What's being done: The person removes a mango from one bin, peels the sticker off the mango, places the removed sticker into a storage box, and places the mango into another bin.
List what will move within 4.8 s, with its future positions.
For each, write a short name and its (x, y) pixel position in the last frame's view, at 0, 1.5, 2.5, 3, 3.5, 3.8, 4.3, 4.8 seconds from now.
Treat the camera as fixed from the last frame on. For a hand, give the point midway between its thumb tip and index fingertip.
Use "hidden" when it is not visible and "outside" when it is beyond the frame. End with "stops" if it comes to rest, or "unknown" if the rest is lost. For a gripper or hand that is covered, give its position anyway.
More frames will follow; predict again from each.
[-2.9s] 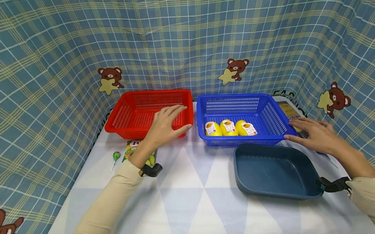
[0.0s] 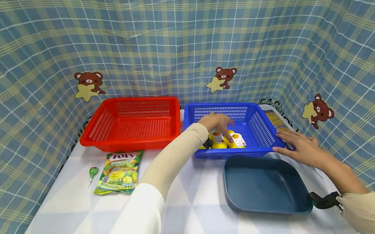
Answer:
yellow mango: (236, 140) (242, 137) (231, 125) (217, 126) (206, 130) (201, 135) (191, 144) (182, 156)
white mango label sticker: (238, 140) (246, 135) (236, 122) (221, 123) (209, 127) (204, 132) (193, 141) (182, 154)
left hand: (233, 133) (242, 134) (232, 122) (217, 122) (206, 127) (202, 131) (191, 140) (181, 154)

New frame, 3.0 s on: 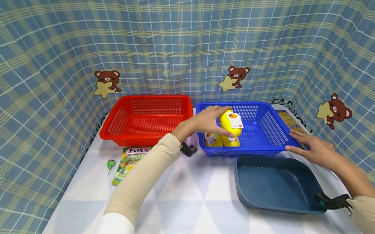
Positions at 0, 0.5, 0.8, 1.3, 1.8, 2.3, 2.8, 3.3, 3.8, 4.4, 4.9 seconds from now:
yellow mango: (231, 124) (221, 127) (217, 131) (207, 139) (198, 151) (194, 168) (192, 175) (192, 180) stops
white mango label sticker: (235, 121) (224, 124) (220, 129) (209, 137) (198, 149) (194, 166) (193, 174) (192, 178) (192, 181) stops
left hand: (230, 120) (221, 124) (216, 128) (206, 136) (196, 149) (192, 166) (190, 174) (189, 178) (189, 181) stops
right hand: (288, 141) (288, 140) (288, 141) (289, 140) (288, 140) (290, 140) (290, 140) (289, 140) (289, 140) (266, 143) (242, 152)

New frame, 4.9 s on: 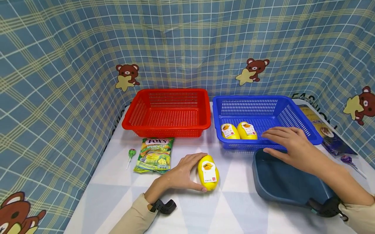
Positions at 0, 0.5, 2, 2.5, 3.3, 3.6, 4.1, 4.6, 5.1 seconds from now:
white mango label sticker: (209, 172) (209, 172) (208, 170) (206, 169) (256, 149) (264, 159) (263, 167) stops
right hand: (261, 145) (250, 149) (217, 173) (212, 172) (262, 153) (268, 162) (267, 170) (267, 170) (260, 160)

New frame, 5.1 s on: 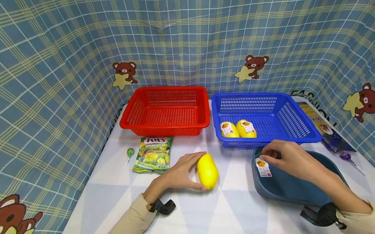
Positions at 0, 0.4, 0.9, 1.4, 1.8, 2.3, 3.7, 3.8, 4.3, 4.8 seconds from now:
left hand: (204, 170) (204, 170) (204, 170) (203, 171) (203, 170) (203, 170) (177, 141) (171, 139) (145, 124) (131, 119)
right hand: (260, 159) (234, 158) (216, 164) (211, 168) (210, 170) (207, 172) stops

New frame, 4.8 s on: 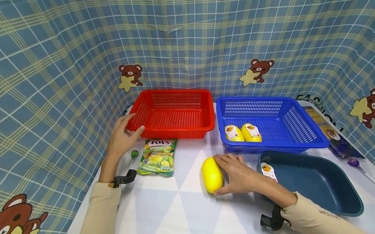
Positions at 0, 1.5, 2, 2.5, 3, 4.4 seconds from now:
yellow mango: (213, 175) (204, 158) (197, 133) (183, 114) (173, 102) (160, 112)
right hand: (211, 176) (204, 157) (198, 133) (183, 114) (172, 102) (157, 111)

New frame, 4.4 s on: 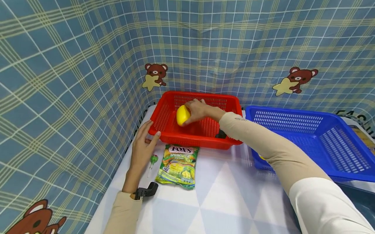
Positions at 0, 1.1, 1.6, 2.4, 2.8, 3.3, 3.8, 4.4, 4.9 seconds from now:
yellow mango: (183, 116) (176, 116) stops
right hand: (181, 114) (176, 113) (185, 109) (211, 116) (226, 124) (244, 130) (260, 136) (279, 142) (295, 147)

